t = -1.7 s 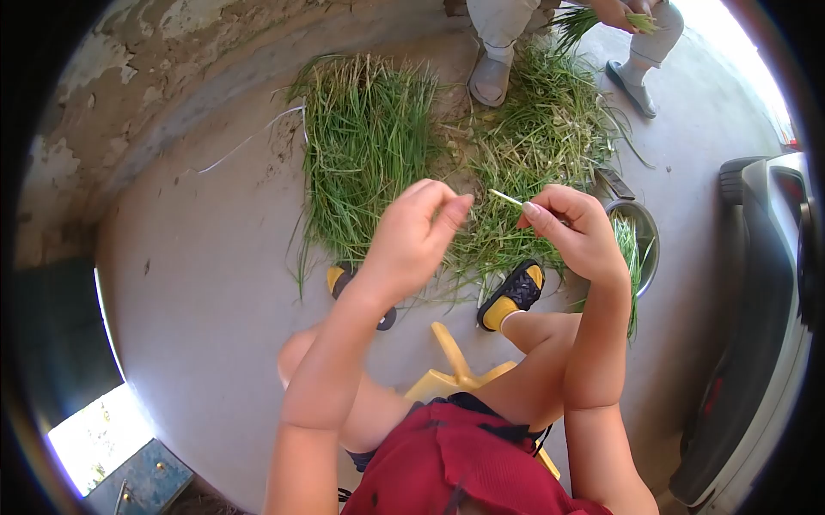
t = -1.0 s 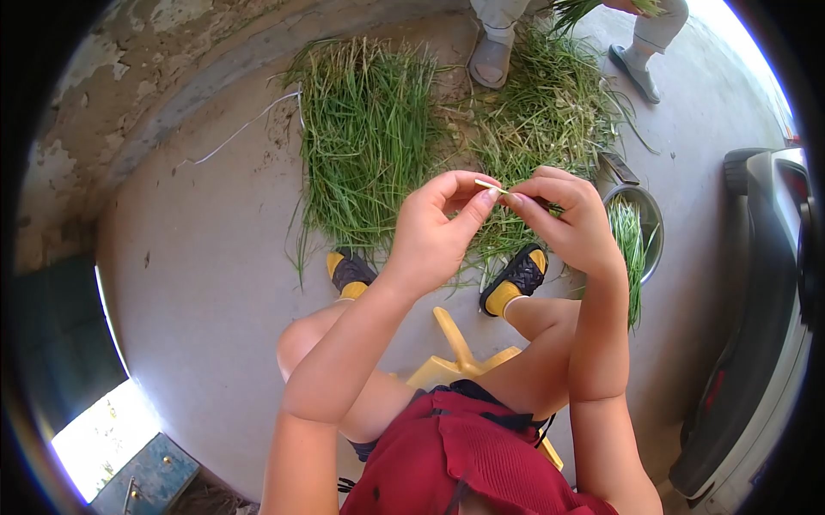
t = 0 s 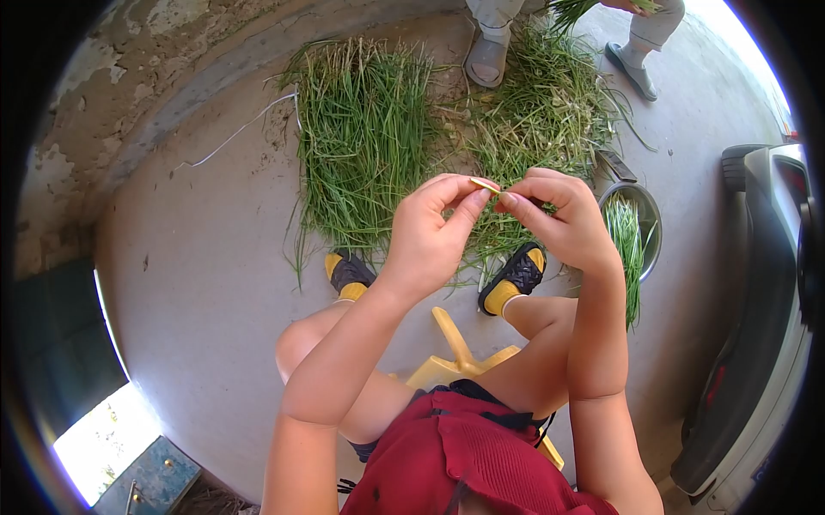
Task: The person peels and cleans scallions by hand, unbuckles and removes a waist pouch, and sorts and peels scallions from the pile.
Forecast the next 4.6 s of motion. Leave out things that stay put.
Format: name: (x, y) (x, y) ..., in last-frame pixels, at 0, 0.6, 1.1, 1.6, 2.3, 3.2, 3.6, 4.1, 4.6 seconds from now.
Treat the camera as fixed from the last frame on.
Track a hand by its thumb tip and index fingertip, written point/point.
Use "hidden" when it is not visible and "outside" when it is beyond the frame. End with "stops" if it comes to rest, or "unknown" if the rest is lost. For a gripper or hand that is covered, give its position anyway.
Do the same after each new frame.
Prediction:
thin peeled scallion: (500, 193) (504, 191) (494, 193) (485, 184) (489, 133) (368, 172) (366, 162) (588, 185) (623, 246)
left hand: (483, 195)/(490, 191) (477, 188)/(479, 182) (481, 198)/(479, 187) (480, 189)/(476, 184) (500, 160)/(525, 176) (309, 126)/(339, 114) (347, 128)/(377, 118) (469, 192)/(480, 183) (417, 202)/(400, 197)
right hand: (509, 201)/(512, 200) (511, 201)/(508, 207) (503, 198)/(502, 200) (498, 188)/(502, 185) (555, 129)/(524, 121) (451, 226)/(432, 228) (517, 168)/(525, 141) (599, 209)/(601, 215) (605, 233)/(621, 214)

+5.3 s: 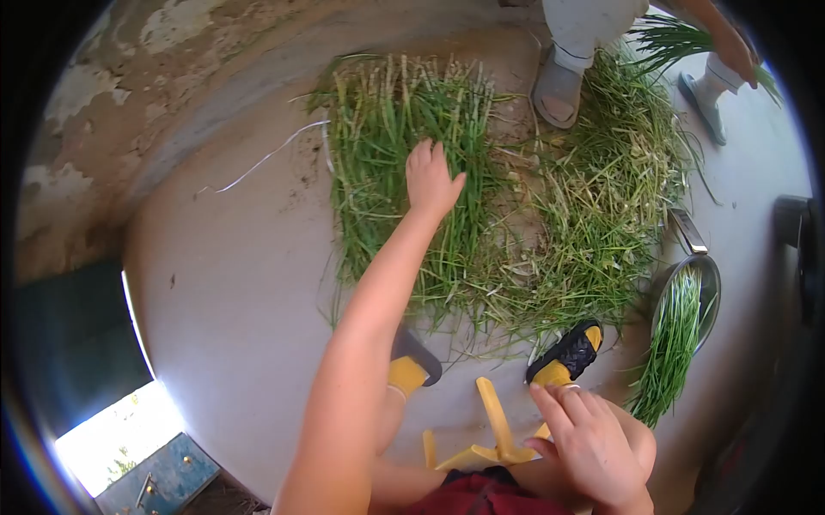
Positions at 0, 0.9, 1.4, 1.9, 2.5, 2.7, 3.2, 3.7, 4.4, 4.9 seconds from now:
bunch of unpeeled scallions: (432, 161) (447, 130) (358, 201) (474, 474) (524, 393) (465, 359) (563, 417) (538, 438) (526, 430) (551, 439)
single green scallion: hidden hidden hidden hidden (737, 375) (767, 360) (703, 360) (636, 387) (605, 391) (635, 411)
left hand: (460, 172)/(436, 142) (460, 120)/(457, 121) (291, 167)/(308, 157) (510, 470)/(549, 434) (541, 324)/(530, 352) (441, 273)/(467, 291) (613, 406)/(600, 381) (599, 429)/(595, 398) (592, 418)/(585, 393) (612, 436)/(604, 414)
right hand: (535, 443)/(541, 393) (577, 406)/(574, 357) (537, 455)/(548, 421) outside/(603, 479) (740, 394)/(709, 385) (774, 371)/(750, 357) (687, 390)/(663, 380) (636, 408)/(641, 390) (714, 309)/(717, 281) (636, 430)/(628, 422)

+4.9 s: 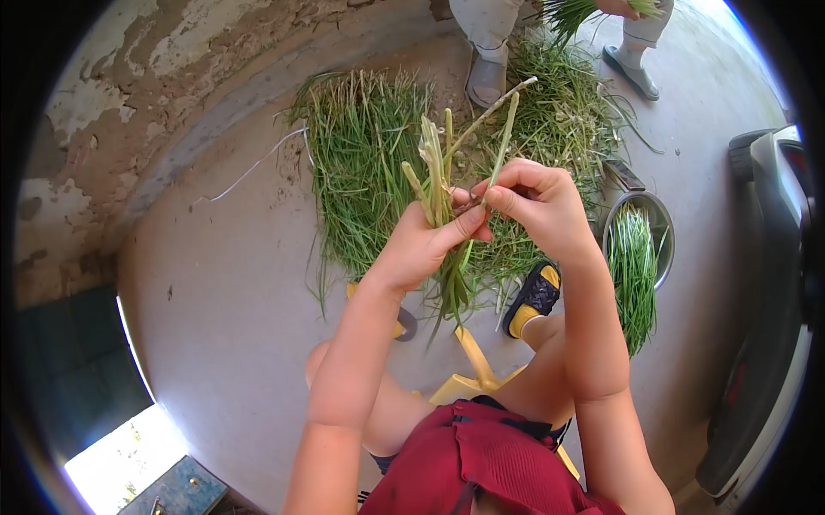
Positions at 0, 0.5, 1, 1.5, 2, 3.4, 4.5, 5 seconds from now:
bunch of unpeeled scallions: (445, 225) (443, 229) (444, 226) (465, 223) (449, 222) (444, 222) (450, 222) (407, 202)
single green scallion: (490, 191) (493, 204) (496, 204) (510, 194) (497, 190) (488, 195) (497, 186) (569, 166)
long green scallion: hidden hidden hidden hidden hidden hidden (462, 170) (529, 169)
left hand: (482, 210)/(483, 213) (481, 217)/(486, 229) (485, 219)/(489, 233) (496, 217)/(496, 223) (483, 204)/(490, 217) (479, 200)/(489, 224) (481, 223)/(489, 199) (427, 179)/(435, 178)
right hand: (490, 194)/(487, 196) (540, 141)/(534, 142) (609, 136)/(613, 135) (507, 162)/(510, 164) (524, 155)/(506, 152) (559, 139)/(544, 136) (462, 193)/(462, 192) (546, 132)/(529, 142)

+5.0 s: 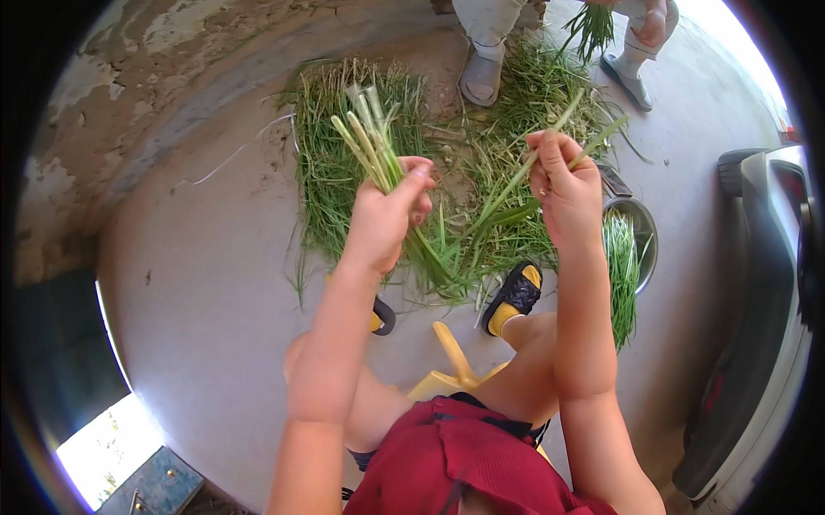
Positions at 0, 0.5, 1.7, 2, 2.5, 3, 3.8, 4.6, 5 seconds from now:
bunch of unpeeled scallions: (397, 193) (425, 208) (425, 207) (441, 213) (436, 214) (437, 214) (439, 214) (439, 212) (453, 225)
single green scallion: (567, 167) (522, 186) (640, 171) (540, 179) (530, 185) (531, 186) (528, 194) (595, 164) (580, 163)
long green scallion: (526, 167) (469, 179) (466, 178) (485, 181) (479, 183) (481, 183) (485, 179) (489, 183) (525, 178)
left hand: (420, 171)/(428, 170) (463, 190)/(460, 186) (457, 189)/(460, 184) (473, 200)/(478, 198) (480, 201)/(476, 199) (475, 202)/(477, 204) (473, 198)/(482, 203) (472, 203)/(482, 207) (481, 217)/(486, 224)
right hand: (547, 132)/(528, 140) (471, 187)/(470, 180) (606, 139)/(605, 130) (493, 173)/(490, 166) (489, 183)/(487, 179) (490, 185)/(488, 178) (483, 194)/(487, 188) (565, 140)/(554, 134) (549, 132)/(527, 139)

